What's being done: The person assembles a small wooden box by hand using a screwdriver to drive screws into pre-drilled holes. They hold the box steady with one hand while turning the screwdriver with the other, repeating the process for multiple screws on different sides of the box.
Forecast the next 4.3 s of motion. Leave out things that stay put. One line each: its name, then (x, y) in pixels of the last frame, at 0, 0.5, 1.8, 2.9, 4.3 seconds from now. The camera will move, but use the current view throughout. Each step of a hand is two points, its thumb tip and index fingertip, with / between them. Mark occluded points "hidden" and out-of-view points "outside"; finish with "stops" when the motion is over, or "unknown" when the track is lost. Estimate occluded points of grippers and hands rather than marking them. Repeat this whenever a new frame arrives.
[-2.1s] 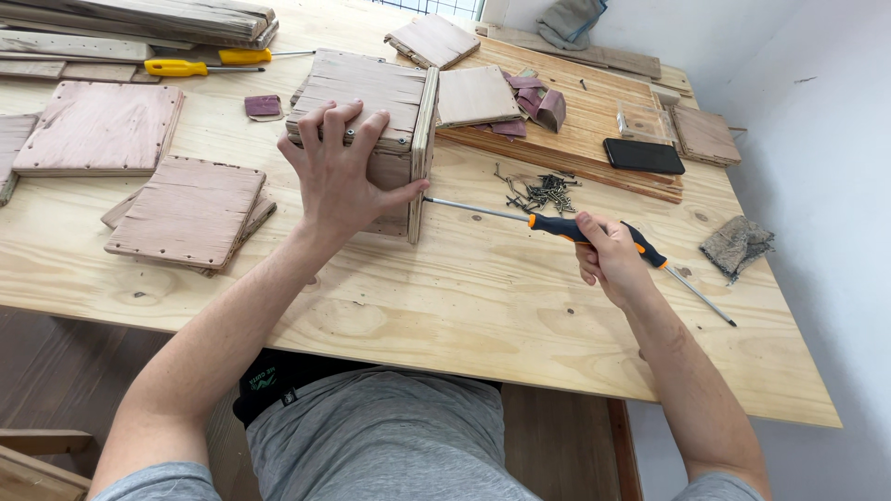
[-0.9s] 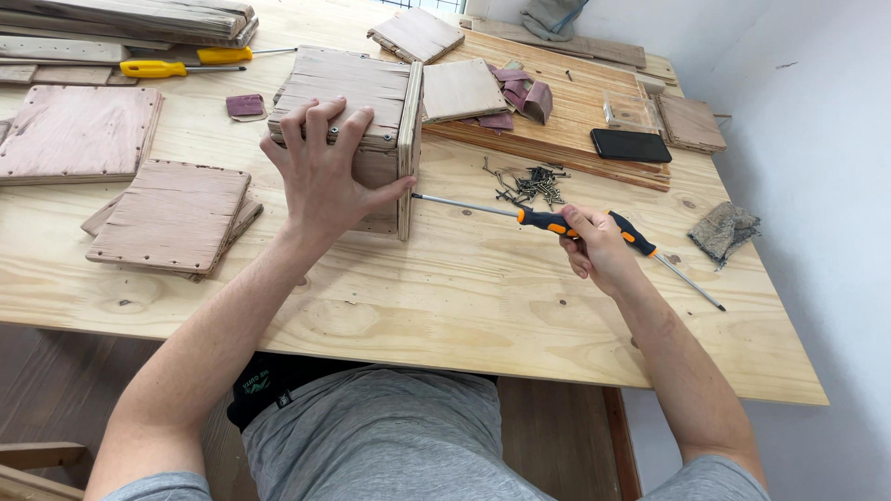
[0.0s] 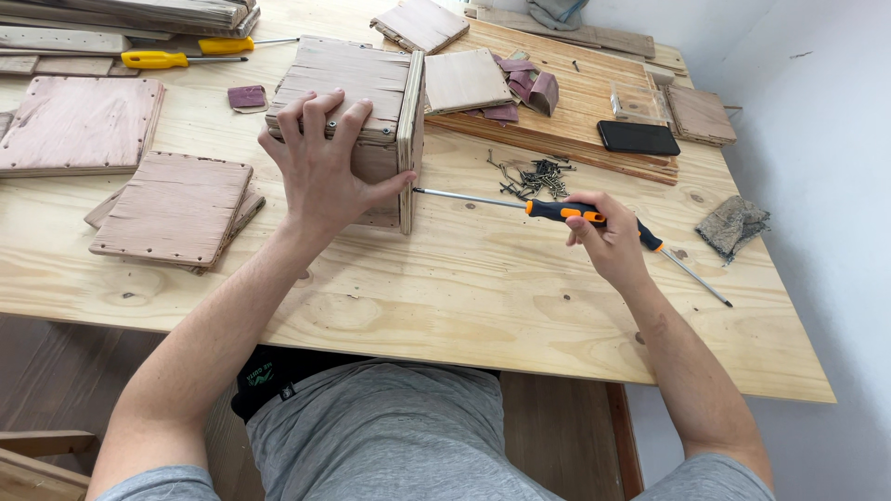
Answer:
left hand: (418, 176)/(366, 113) (422, 173)/(381, 109) stops
right hand: (570, 214)/(568, 203) (562, 217)/(561, 194) (574, 196)/(564, 210) (565, 209)/(562, 202) (576, 207)/(573, 191)

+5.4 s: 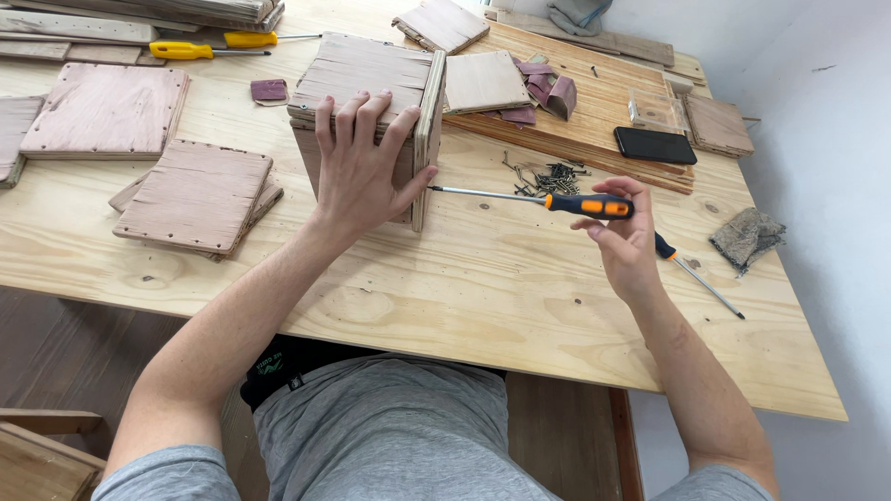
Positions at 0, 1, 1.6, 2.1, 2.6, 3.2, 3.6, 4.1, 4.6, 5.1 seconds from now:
black and orange screwdriver: (551, 202) (549, 211) (613, 171) (590, 182) (560, 170) (559, 175) (548, 189) stops
left hand: (436, 169)/(413, 112) (434, 182)/(423, 181) (496, 214)/(493, 222) (533, 219)/(531, 221) (443, 161)/(433, 109) (441, 159)/(437, 108) (439, 164)/(438, 108) (436, 163)/(435, 109) stops
right hand: (592, 229)/(611, 186) (598, 206)/(603, 188) (658, 180)/(656, 175) (618, 191)/(632, 184) (593, 171)/(605, 165) (590, 179)/(602, 172) (588, 176)/(572, 195) (591, 198)/(573, 197) (598, 177)/(571, 193) (591, 184)/(574, 187)

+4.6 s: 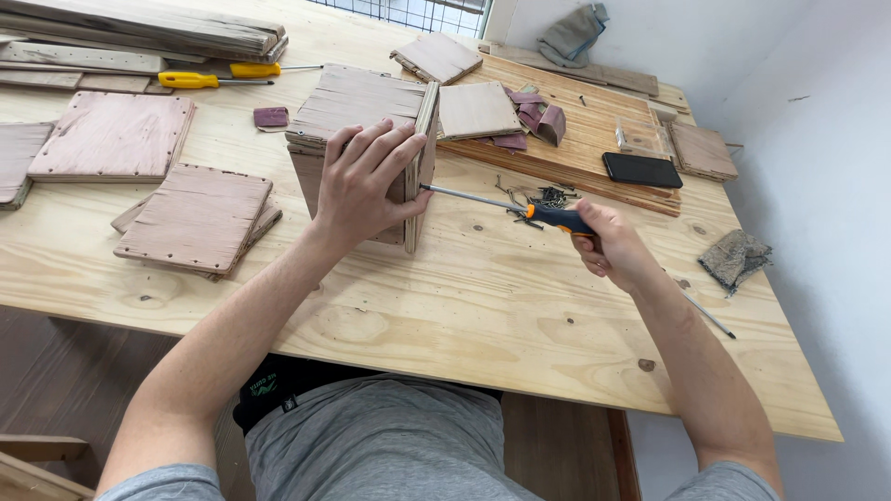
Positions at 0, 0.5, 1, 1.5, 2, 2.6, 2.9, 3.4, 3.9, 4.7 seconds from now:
right hand: (584, 199)/(560, 215) (578, 206)/(562, 209) (581, 207)/(569, 201) (580, 222)/(580, 199) (580, 217)/(579, 195) (584, 207)/(563, 215) (580, 219)/(581, 198) (581, 216)/(579, 193) (581, 210)/(565, 205) (577, 214)/(556, 225)

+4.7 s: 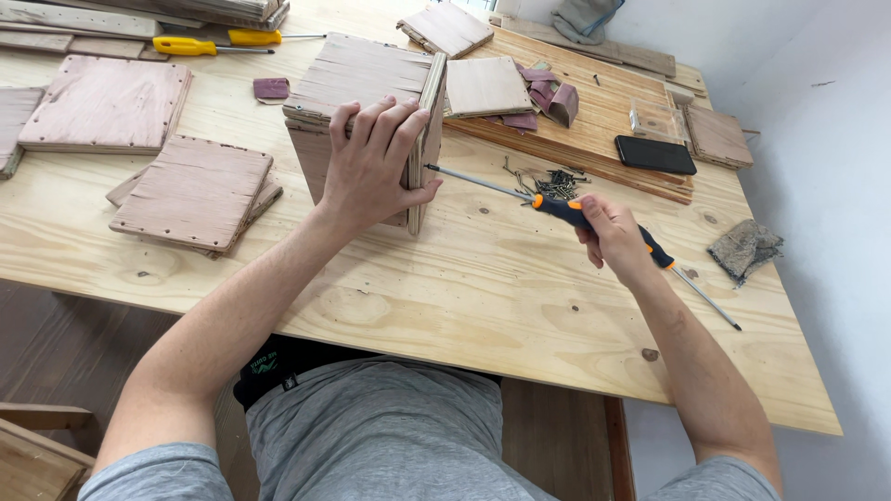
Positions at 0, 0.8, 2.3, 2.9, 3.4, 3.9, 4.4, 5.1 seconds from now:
black and orange screwdriver: (542, 202) (547, 196) (553, 190) (554, 190) (556, 183) stops
left hand: (431, 177)/(427, 109) (444, 164)/(418, 119) (425, 158)/(424, 117) (427, 162)/(431, 124) (428, 164)/(435, 124) (427, 166)/(434, 127) (425, 169)/(442, 130) (428, 168)/(426, 160)
right hand: (589, 197)/(566, 209) (598, 190)/(584, 197) (611, 194)/(597, 185) (619, 191)/(595, 178) (603, 213)/(616, 172) (597, 213)/(627, 169) (617, 196)/(616, 168) (596, 209)/(621, 174)

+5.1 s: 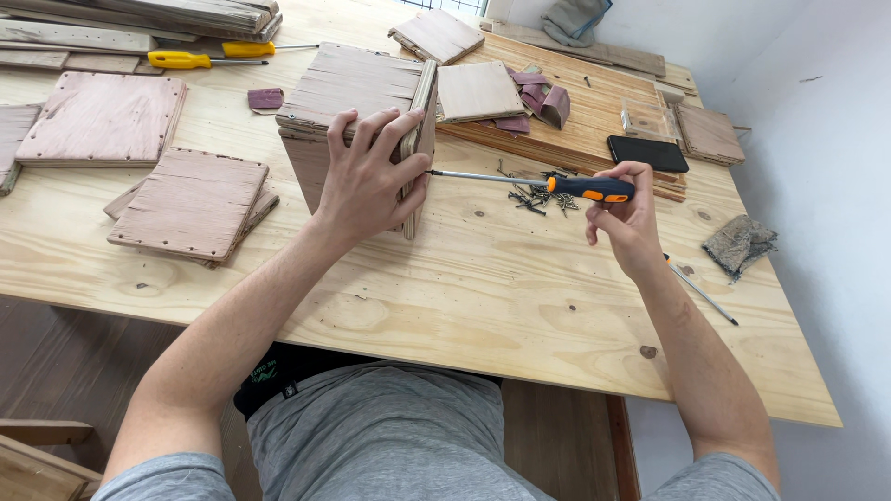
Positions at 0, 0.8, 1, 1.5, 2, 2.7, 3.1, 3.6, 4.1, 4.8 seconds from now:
small wooden box: (359, 132) (361, 131) (360, 131) (365, 132) (365, 132) (372, 109) (372, 133) (376, 136) (364, 138) (360, 140)
black and orange screwdriver: (554, 184) (556, 187) (562, 198) (529, 268) (528, 267) (522, 270) (523, 268) (519, 231) (508, 236) (509, 238)
left hand: (422, 173)/(419, 166) (426, 173)/(422, 169) (427, 171)/(429, 169) (488, 197)/(489, 205) (562, 177)/(558, 160) (371, 108)/(321, 47) (358, 124)/(313, 66) (417, 191)/(372, 122) (426, 191)/(360, 127) (427, 193)/(390, 133)
right hand: (590, 209)/(612, 174) (607, 194)/(604, 170) (610, 189)/(597, 178) (563, 283)/(552, 269) (560, 287)/(554, 270) (547, 290)/(550, 272) (547, 289)/(549, 271) (543, 242)/(537, 225) (531, 246)/(526, 232) (533, 242)/(525, 238)

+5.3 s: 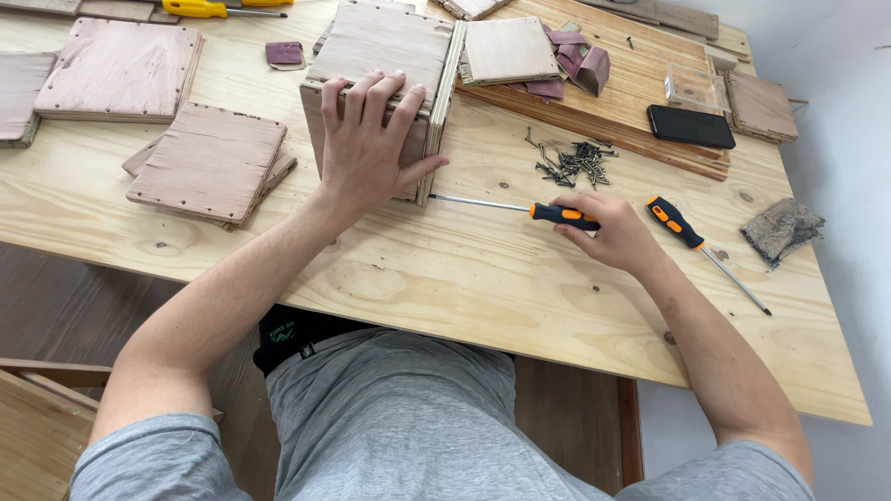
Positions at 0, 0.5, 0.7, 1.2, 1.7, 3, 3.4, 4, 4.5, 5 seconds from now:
black and orange screwdriver: (536, 210) (535, 219) (532, 222) (525, 232) stops
black smartphone: (691, 127) (691, 127) (691, 127) (691, 127) (691, 124) (703, 140) (775, 120) (818, 113) (851, 107) (837, 102)
left hand: (452, 158)/(417, 90) (449, 156)/(423, 95) (446, 155)/(438, 107) (446, 155)/(438, 107) (442, 156)/(443, 102) (440, 161)/(438, 108) stops
right hand: (557, 228)/(555, 207) (563, 219)/(549, 217) (559, 232)/(550, 224) (544, 234)/(544, 223) (678, 114)/(640, 137) (676, 149)/(708, 144) (743, 130)/(814, 120) unknown

